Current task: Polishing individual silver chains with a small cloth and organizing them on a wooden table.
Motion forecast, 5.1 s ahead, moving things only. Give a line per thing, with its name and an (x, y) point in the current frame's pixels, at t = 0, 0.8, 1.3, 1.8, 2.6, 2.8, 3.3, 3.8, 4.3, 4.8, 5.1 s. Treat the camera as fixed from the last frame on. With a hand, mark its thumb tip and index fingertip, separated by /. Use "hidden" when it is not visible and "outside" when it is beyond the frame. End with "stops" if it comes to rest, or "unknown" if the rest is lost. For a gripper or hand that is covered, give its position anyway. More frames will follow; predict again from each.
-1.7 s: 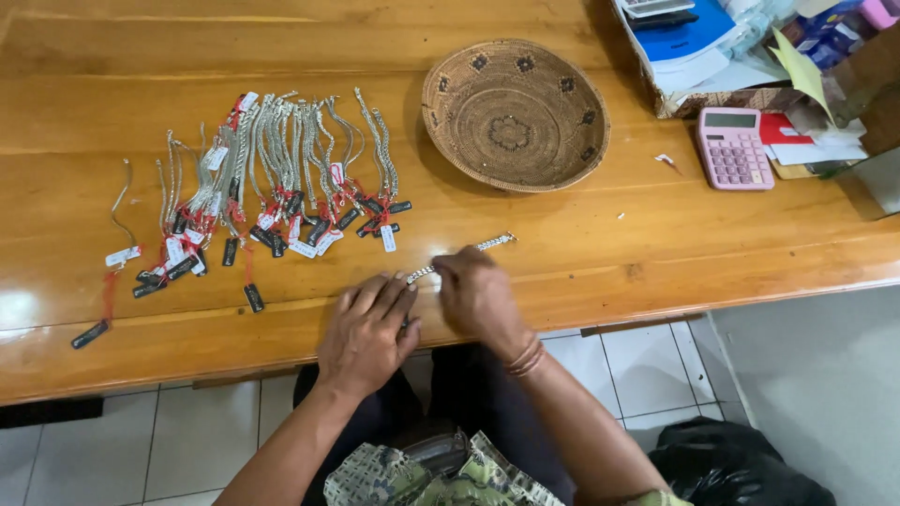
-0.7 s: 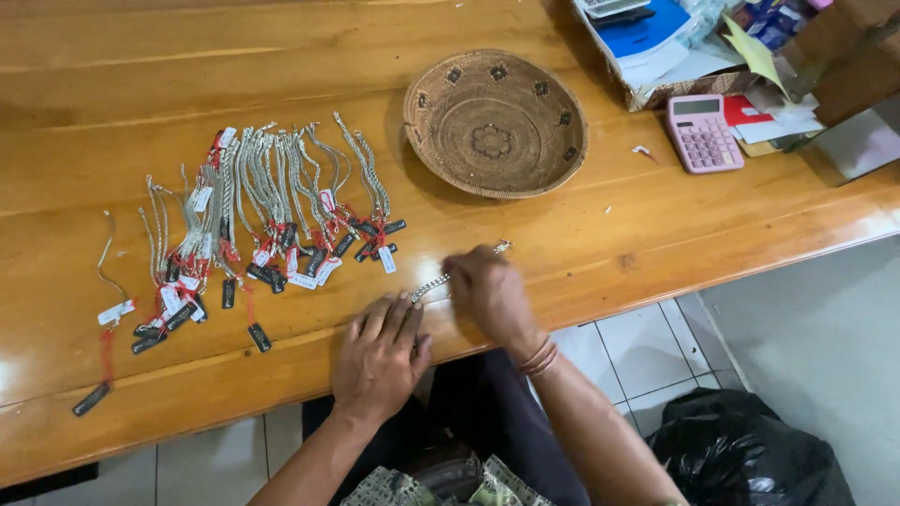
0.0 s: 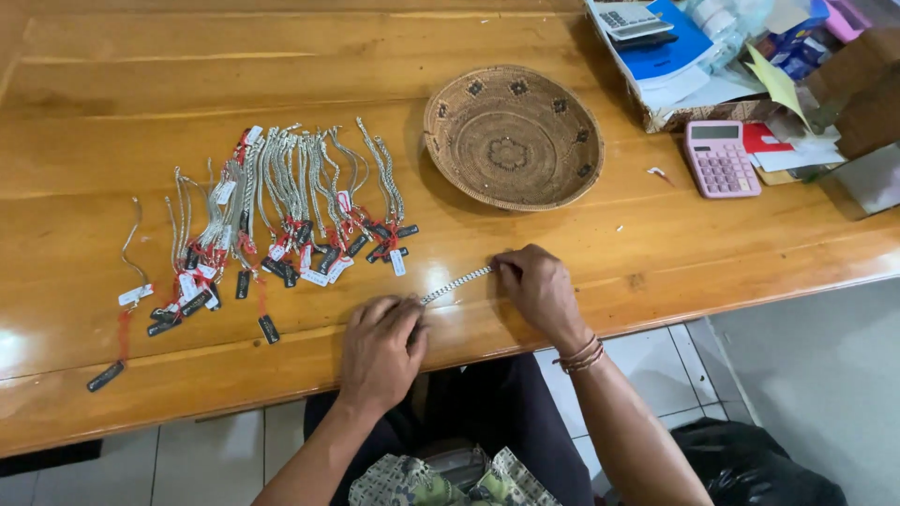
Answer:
silver chain bracelet: (458, 282) (443, 287) (455, 283) (464, 282) (469, 285) (464, 285) (454, 284) (473, 270) (457, 275) (449, 317) (452, 285)
small maroon polishing cloth: (498, 264) (492, 267) (489, 269) (494, 270) (516, 267) (507, 270) (482, 273) (478, 272) (474, 271) (467, 284) (457, 302)
left hand: (429, 324)/(424, 307) (423, 297)/(413, 296) (426, 305)/(418, 304) (432, 303)/(426, 307) (432, 306)/(428, 302) (429, 308)/(422, 312) (425, 301)/(416, 309) (426, 302)/(414, 314) (453, 275)/(451, 280) (451, 266)/(453, 272) (445, 264)/(453, 272)
right hand: (501, 269)/(492, 259) (452, 289)/(443, 283) (492, 272)/(484, 265) (491, 270)/(485, 264) (515, 270)/(509, 261) (505, 272)/(501, 264) (483, 276)/(476, 268) (431, 306)/(422, 300) (476, 277)/(462, 261) (459, 287)/(455, 291) (451, 300)/(450, 310)

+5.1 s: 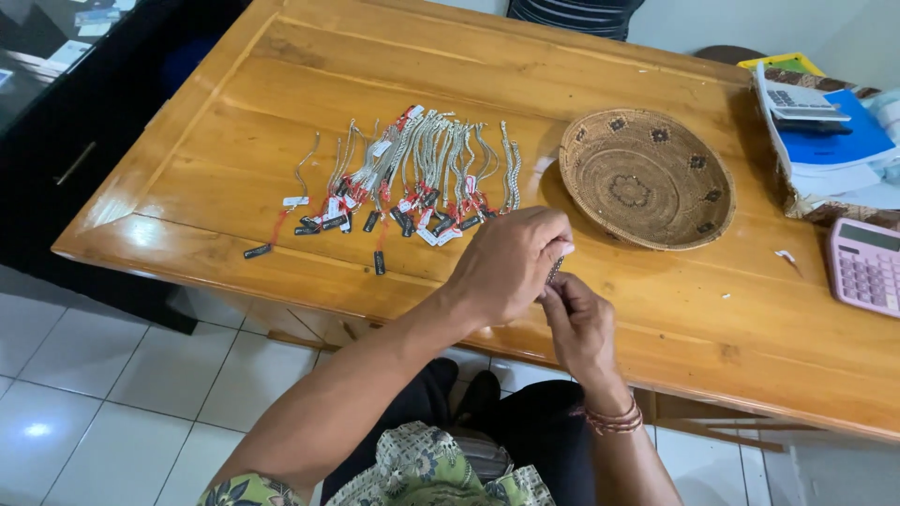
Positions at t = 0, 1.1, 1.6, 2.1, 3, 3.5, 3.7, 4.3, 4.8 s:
silver chain bracelet: (555, 268) (543, 265) (550, 268) (555, 304) (553, 304) (560, 322) (563, 305) (556, 314) (557, 301)
small maroon polishing cloth: (550, 291) (573, 260) (565, 264) (569, 269) (583, 279) (580, 294) (587, 297) (570, 306) (545, 327)
left hand: (562, 241)/(565, 252) (558, 238)/(556, 244) (555, 238)/(554, 244) (562, 259)/(564, 265) (569, 260)/(568, 269) (573, 276)/(567, 283) (574, 274)/(569, 283) (586, 271)/(576, 282) (573, 262)/(568, 272)
right hand: (544, 287)/(540, 296) (568, 279)/(574, 244) (583, 275)/(564, 250) (570, 266)/(572, 261) (600, 283)/(592, 283) (582, 295)/(583, 289) (581, 296)/(589, 299) (588, 293)/(571, 293) (550, 317)/(538, 305)

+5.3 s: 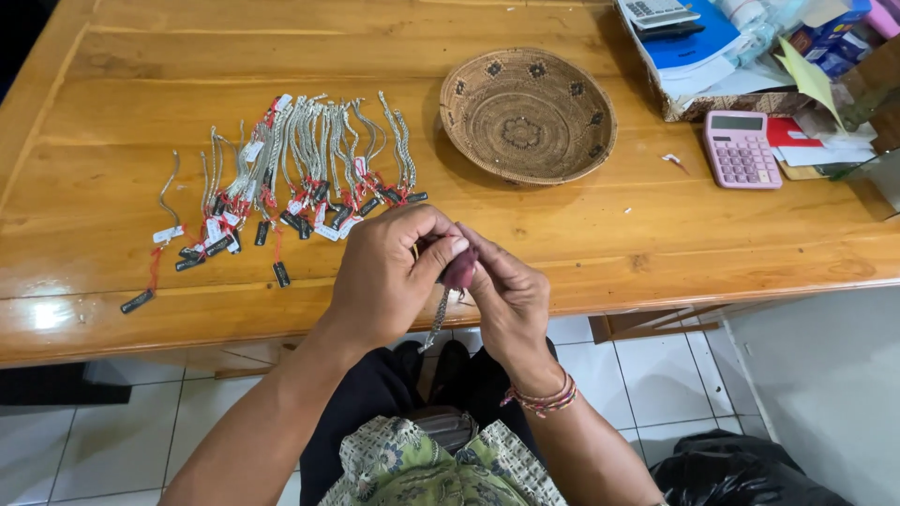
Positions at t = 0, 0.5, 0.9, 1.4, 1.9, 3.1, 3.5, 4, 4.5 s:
silver chain bracelet: (442, 309) (447, 279) (448, 270) (446, 296) (440, 311) (442, 300) (434, 297) (426, 293) (418, 302)
small maroon polishing cloth: (460, 268) (454, 288) (441, 302) (444, 290) (443, 290) (445, 331) (436, 324) (467, 357) (437, 364)
left hand: (461, 233)/(457, 247) (451, 233)/(449, 248) (454, 231)/(452, 247) (454, 240)/(451, 265) (450, 248)/(450, 269) (441, 269)/(439, 286) (442, 283)/(438, 292) (410, 256)/(409, 243) (408, 267)/(432, 269)
right hand: (461, 262)/(457, 228) (458, 284)/(437, 287) (445, 300)/(430, 303) (447, 278)/(433, 299) (443, 272)/(435, 300) (445, 318)/(433, 340) (436, 305)/(423, 329) (464, 332)/(439, 324) (436, 338)/(428, 356)

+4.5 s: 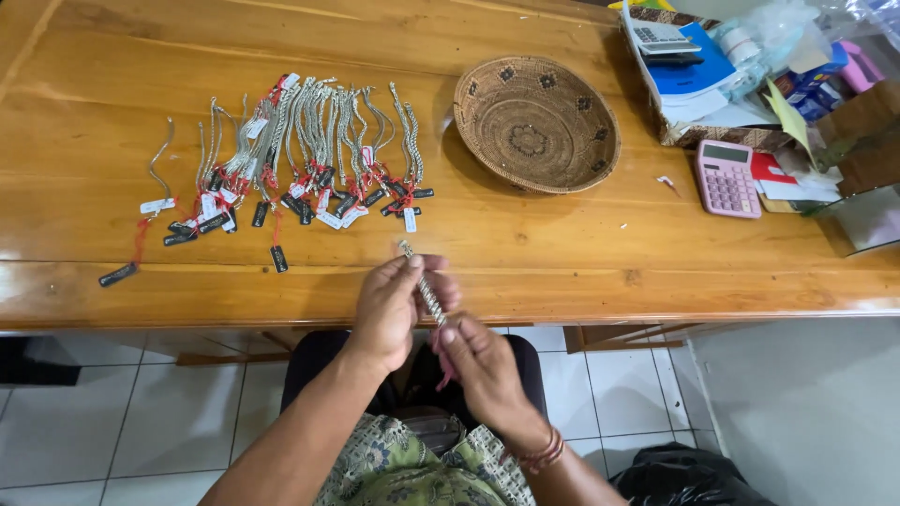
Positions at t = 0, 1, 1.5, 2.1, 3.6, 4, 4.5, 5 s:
small maroon polishing cloth: (444, 358) (451, 340) (450, 317) (450, 323) (444, 309) (454, 331) (446, 329) (448, 319)
left hand: (420, 259)/(442, 263) (451, 320)/(453, 348) (458, 333)/(452, 356) (458, 333)/(464, 355) (450, 329)/(443, 361) (449, 330)/(461, 361) (458, 343)/(466, 366) (464, 349)/(459, 373)
right hand: (445, 332)/(435, 350) (451, 317)/(438, 301) (456, 297)/(452, 312) (457, 302)/(449, 315) (453, 323)/(447, 321) (454, 328)/(445, 322) (459, 330)/(449, 337) (467, 320)/(475, 355)

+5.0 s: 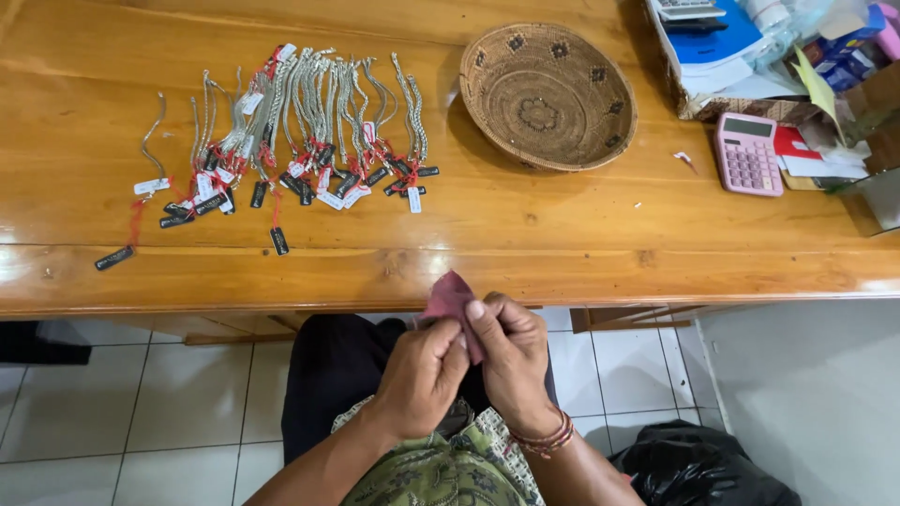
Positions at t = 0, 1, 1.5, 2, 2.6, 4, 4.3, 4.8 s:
silver chain bracelet: hidden hidden hidden (467, 222) (437, 214) (443, 199) stops
small maroon polishing cloth: (451, 305) (462, 294) (465, 274) (505, 194) (464, 130) (464, 151) (477, 122) (480, 136)
left hand: (468, 336)/(463, 361) (474, 329)/(466, 344) (472, 300)/(477, 313) (466, 189)/(474, 213) (473, 149)/(474, 165) (465, 131)/(474, 141) (467, 136)/(474, 141) (468, 141)/(473, 145)
right hand: (471, 306)/(479, 343) (475, 291)/(476, 320) (475, 259)/(470, 292) (510, 181)/(500, 182) (470, 127)/(472, 144) (462, 147)/(464, 131) (476, 134)/(476, 143) (489, 127)/(476, 119)

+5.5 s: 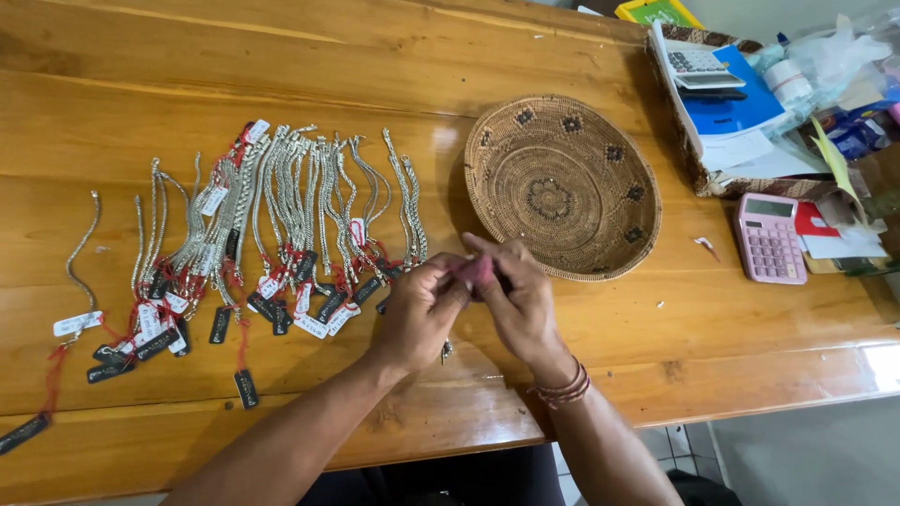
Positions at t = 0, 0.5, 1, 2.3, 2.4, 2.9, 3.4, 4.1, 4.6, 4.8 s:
silver chain bracelet: (447, 342) (448, 325) (448, 309) (447, 268) (448, 267) (425, 258) (412, 259) (423, 260) (433, 261) (443, 266)
small maroon polishing cloth: (478, 273) (481, 252) (467, 292) (468, 298) (464, 301) (451, 309) (448, 332) (448, 320) (446, 302) (463, 300)
left hand: (478, 277)/(488, 272) (499, 295)/(500, 296) (465, 263)/(468, 265) (445, 242)/(446, 243) (440, 239)/(443, 240) (406, 222)/(411, 222) (385, 208)/(391, 208) (400, 218)/(406, 219) (422, 232)/(425, 232) (436, 243)/(438, 242)
right hand: (480, 265)/(467, 242) (498, 248)/(493, 290) (453, 281)/(454, 277) (450, 295)/(453, 318) (441, 294)/(442, 319) (447, 303)/(448, 324) (438, 320)/(438, 338) (442, 313)/(437, 324) (443, 290)/(429, 293) (463, 285)/(456, 320)

